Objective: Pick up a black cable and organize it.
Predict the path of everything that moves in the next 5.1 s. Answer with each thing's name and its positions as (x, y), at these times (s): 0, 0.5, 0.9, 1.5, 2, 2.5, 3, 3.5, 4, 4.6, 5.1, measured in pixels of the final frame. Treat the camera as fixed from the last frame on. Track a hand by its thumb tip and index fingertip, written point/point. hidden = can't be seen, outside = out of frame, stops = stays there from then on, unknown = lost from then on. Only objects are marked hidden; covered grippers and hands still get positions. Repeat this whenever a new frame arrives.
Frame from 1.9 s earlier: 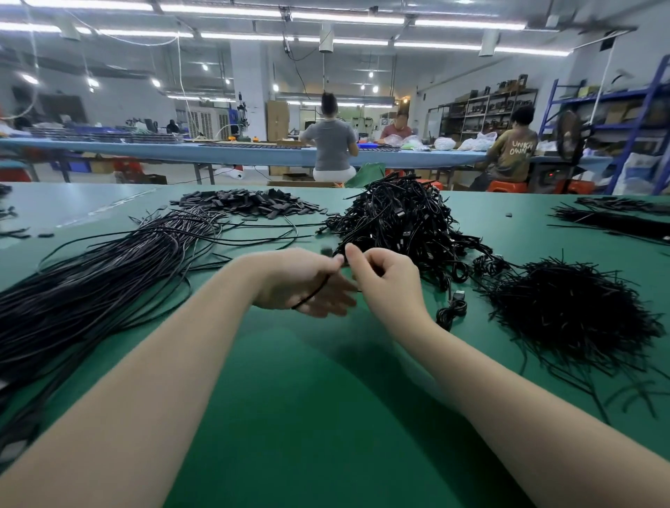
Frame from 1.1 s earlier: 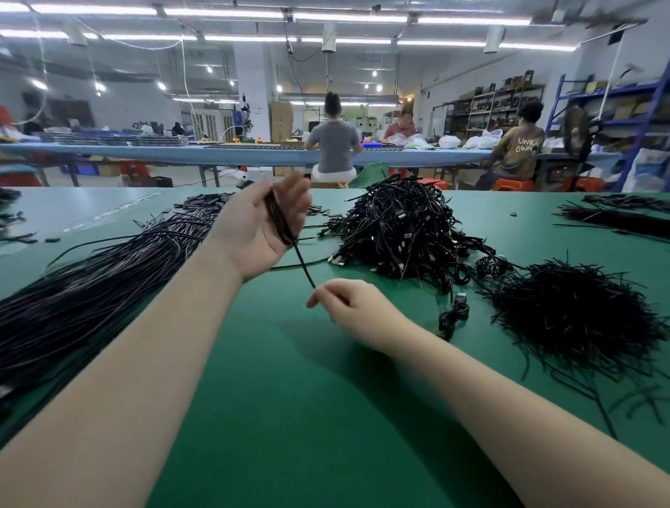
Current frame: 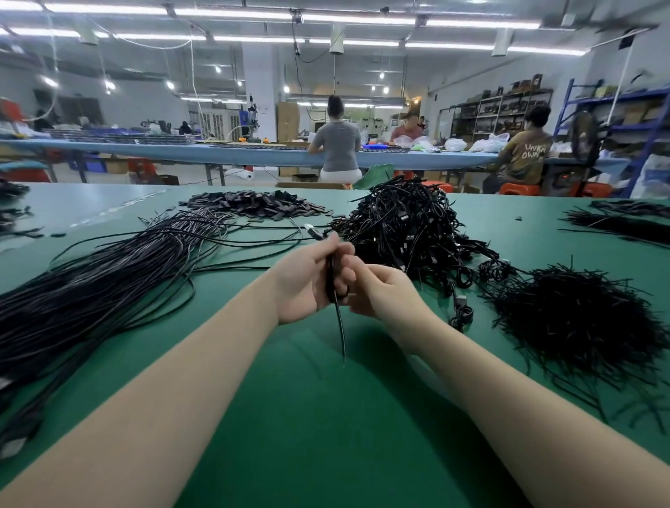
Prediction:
black USB cable: (333, 281) (338, 287) (342, 280) (344, 281) (352, 279) (367, 280) (354, 306) (355, 298) (346, 267) stops
left hand: (338, 235)/(349, 249) (341, 248)/(362, 268) (338, 243)/(359, 257) (343, 247)/(367, 262) (357, 261)/(373, 268) (321, 293)/(376, 267) (337, 300)/(337, 299) (351, 297)/(335, 312) (335, 273)/(332, 286) (339, 267)/(332, 287) (342, 272)/(340, 292)
right hand: (347, 257)/(341, 280) (352, 276)/(341, 281) (322, 283)/(334, 293) (322, 281)/(328, 270) (360, 284)/(358, 287) (363, 282)/(359, 291) (343, 305)/(365, 308) (366, 291)/(366, 291) (465, 235)/(478, 221) (494, 277)/(498, 278) (448, 226)/(447, 221)

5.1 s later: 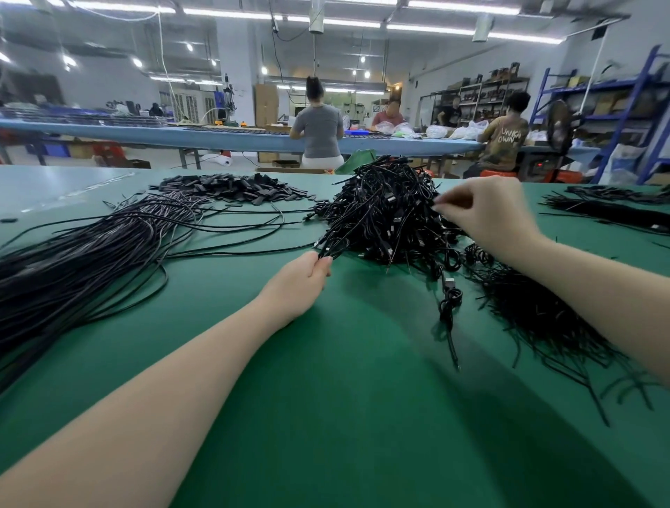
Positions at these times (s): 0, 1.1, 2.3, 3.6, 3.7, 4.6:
black USB cable: (331, 247) (383, 273) (327, 244) (329, 261) (331, 260) (336, 257)
black twist tie: (431, 204) (364, 256) (336, 256) (336, 246) stops
left hand: (327, 255)/(325, 277) (371, 270)/(355, 268) (332, 245)/(328, 268) (334, 237)/(330, 248) (337, 236)/(336, 245) (332, 240)/(331, 228)
right hand: (437, 206)/(436, 200) (362, 251)/(351, 240) (338, 258)/(340, 270) (343, 248)/(343, 255) (346, 246)/(348, 251) (350, 246)/(347, 244)

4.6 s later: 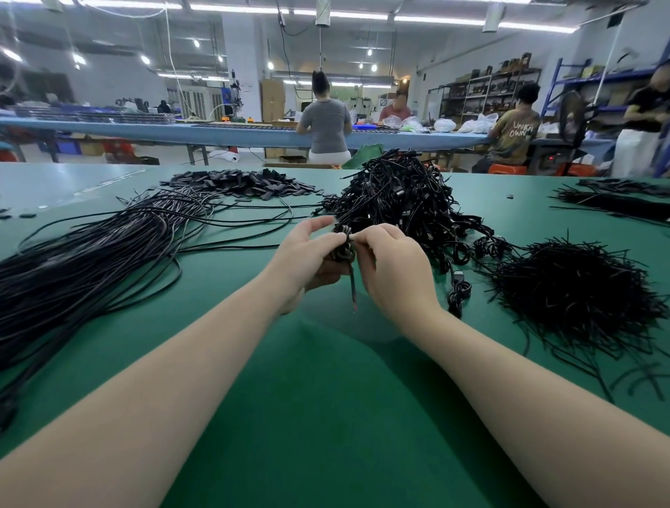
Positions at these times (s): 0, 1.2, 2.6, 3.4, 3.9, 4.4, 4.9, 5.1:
black USB cable: (345, 249) (323, 255) hidden hidden hidden (389, 285) (425, 316) (451, 297)
black twist tie: (351, 240) (337, 250) hidden hidden hidden hidden hidden hidden
left hand: (342, 233)/(340, 222) (339, 252)/(334, 256) (182, 248)/(184, 235) unknown
right hand: (359, 239)/(357, 237) (359, 248)/(357, 256) (324, 278)/(325, 280) (326, 278)/(322, 278) (327, 278)/(322, 278) (365, 211)/(366, 188) (416, 217)/(403, 227) (437, 214)/(420, 225)

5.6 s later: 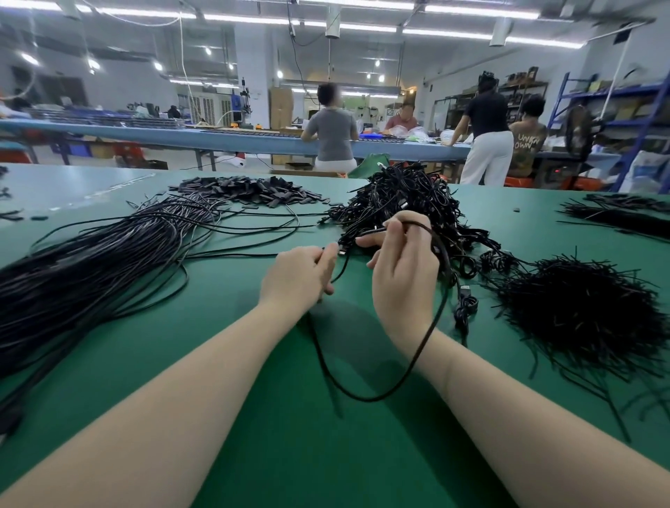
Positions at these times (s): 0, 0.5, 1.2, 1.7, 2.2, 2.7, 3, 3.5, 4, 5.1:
black USB cable: (424, 344) (321, 361) (337, 331) (314, 259) (313, 226) (317, 210) (290, 212) (298, 195) (341, 259) (368, 253)
left hand: (335, 239)/(330, 276) (285, 185)/(291, 192) (286, 160)/(307, 175) (289, 153)/(305, 162) (285, 142)/(330, 167) (325, 168)/(355, 207) (279, 95)/(283, 119) (297, 142)/(325, 154) (355, 217)/(358, 239) (347, 254)/(372, 228)
right hand: (396, 217)/(387, 223) (295, 291)/(287, 291) (330, 255)/(322, 241) (314, 256)/(325, 293) (312, 245)/(286, 253) (342, 191)/(325, 215) (338, 257)/(354, 285) (308, 255)/(297, 274) (346, 254)/(340, 260) (359, 260)/(364, 282)

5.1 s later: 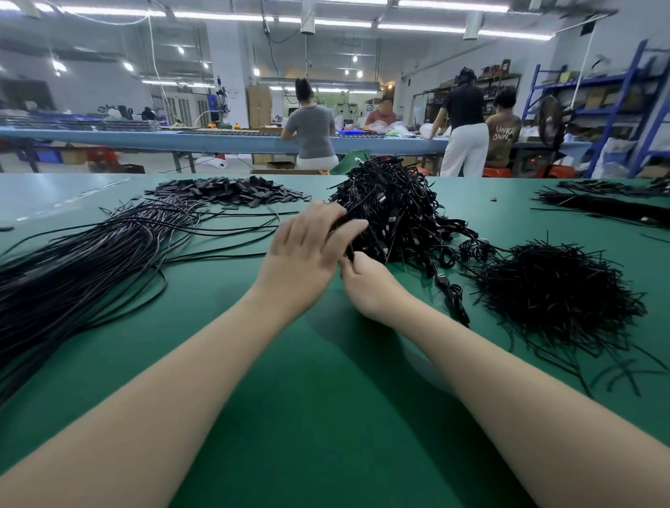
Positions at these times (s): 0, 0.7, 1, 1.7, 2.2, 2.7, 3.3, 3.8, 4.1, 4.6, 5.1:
black USB cable: (348, 247) (335, 252) (283, 235) (309, 231) (320, 246) (340, 267) (334, 242) (336, 242) (336, 242) (345, 249) (342, 240)
black twist tie: hidden hidden hidden (452, 259) (322, 243) (333, 256) (343, 255) (339, 256) (339, 256) (346, 258) (348, 250)
left hand: (326, 250)/(350, 222) (318, 261)/(313, 266) (283, 246)/(284, 264) (308, 242)/(310, 263) (325, 256)/(320, 272) (335, 267)/(321, 262) (339, 246)/(339, 254) (336, 250)/(346, 252) (334, 249)/(345, 248) (342, 244)/(345, 271) (334, 230)/(355, 252)
right hand: (339, 255)/(345, 277) (387, 233)/(380, 193) (487, 300)/(503, 283) (449, 254)/(456, 253) (326, 242)/(325, 241) (331, 246)/(332, 247) (345, 251)/(346, 254) (337, 259)/(338, 263) (338, 258)/(340, 265) (354, 254)/(361, 261) (350, 252)/(353, 256)

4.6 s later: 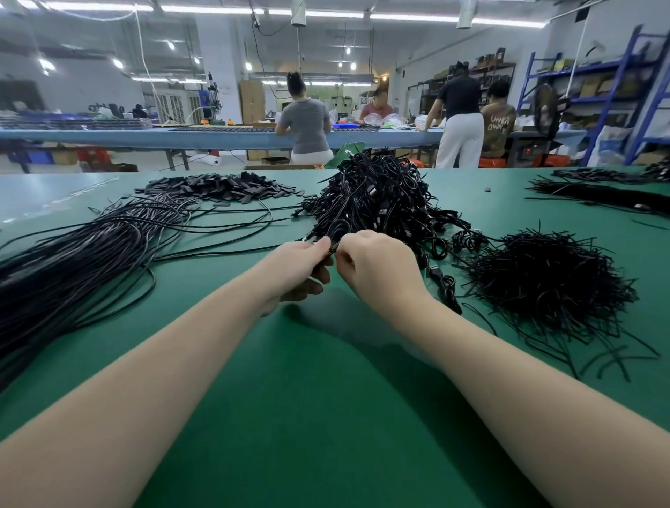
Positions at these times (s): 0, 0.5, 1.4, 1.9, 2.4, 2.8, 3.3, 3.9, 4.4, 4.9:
black USB cable: (333, 243) (329, 234) (325, 253) (314, 247) (323, 242) (316, 240) (330, 254) (289, 261) (298, 245) hidden
black twist tie: (334, 251) (336, 243) (331, 240) (325, 247) (329, 244) (328, 239) (333, 236) (310, 260) (309, 245) hidden
left hand: (330, 238)/(333, 265) (321, 224)/(342, 246) (330, 260)/(331, 241) (321, 241)/(322, 244) (327, 249)/(328, 241) (323, 238)/(327, 237) (330, 239)/(335, 242) (309, 259)/(303, 266) (288, 247)/(304, 245) (289, 263)/(308, 260)
right hand: (342, 247)/(350, 255) (338, 245)/(340, 250) (339, 242)/(337, 245) (341, 258)/(346, 260) (338, 247)/(338, 250) (344, 243)/(350, 251) (342, 239)/(347, 245) (313, 262)/(317, 259) (328, 255)/(314, 236) (344, 162)/(334, 137)

